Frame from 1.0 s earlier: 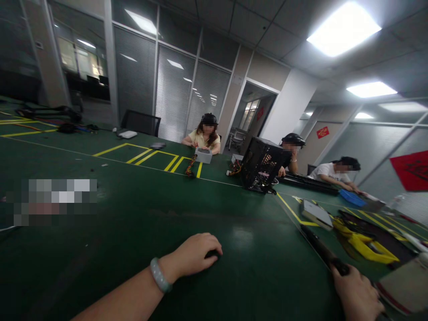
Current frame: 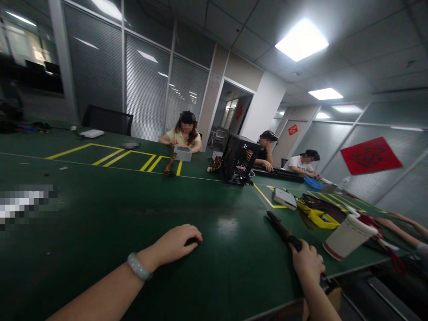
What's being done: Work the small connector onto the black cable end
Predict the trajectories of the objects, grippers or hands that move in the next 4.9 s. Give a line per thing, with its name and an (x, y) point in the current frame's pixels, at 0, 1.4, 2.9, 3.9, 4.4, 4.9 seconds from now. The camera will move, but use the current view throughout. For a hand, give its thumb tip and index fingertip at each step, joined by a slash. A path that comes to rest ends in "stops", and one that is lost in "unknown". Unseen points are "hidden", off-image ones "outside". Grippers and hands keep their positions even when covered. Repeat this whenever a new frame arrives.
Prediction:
black electric screwdriver with cable: (288, 237) (157, 216) (163, 217) stops
left hand: (197, 245)/(202, 241) (187, 214)/(189, 206) (194, 226)/(197, 221) stops
right hand: (295, 242)/(300, 241) (175, 233)/(177, 207) (203, 229)/(203, 230) (205, 218)/(204, 221) (207, 226)/(204, 226) (207, 229)/(208, 232)

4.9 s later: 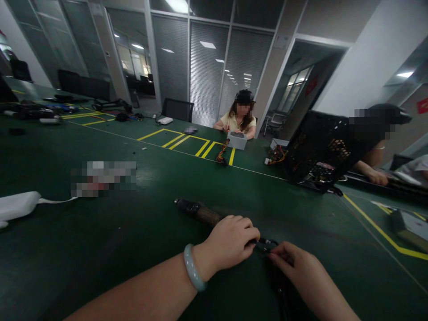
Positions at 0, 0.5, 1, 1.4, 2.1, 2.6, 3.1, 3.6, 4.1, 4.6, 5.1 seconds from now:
right hand: (272, 256)/(272, 259) (269, 254)/(270, 258) (273, 252)/(272, 255) (268, 253)/(269, 254) (268, 254)/(267, 255) (267, 254)/(265, 252) stops

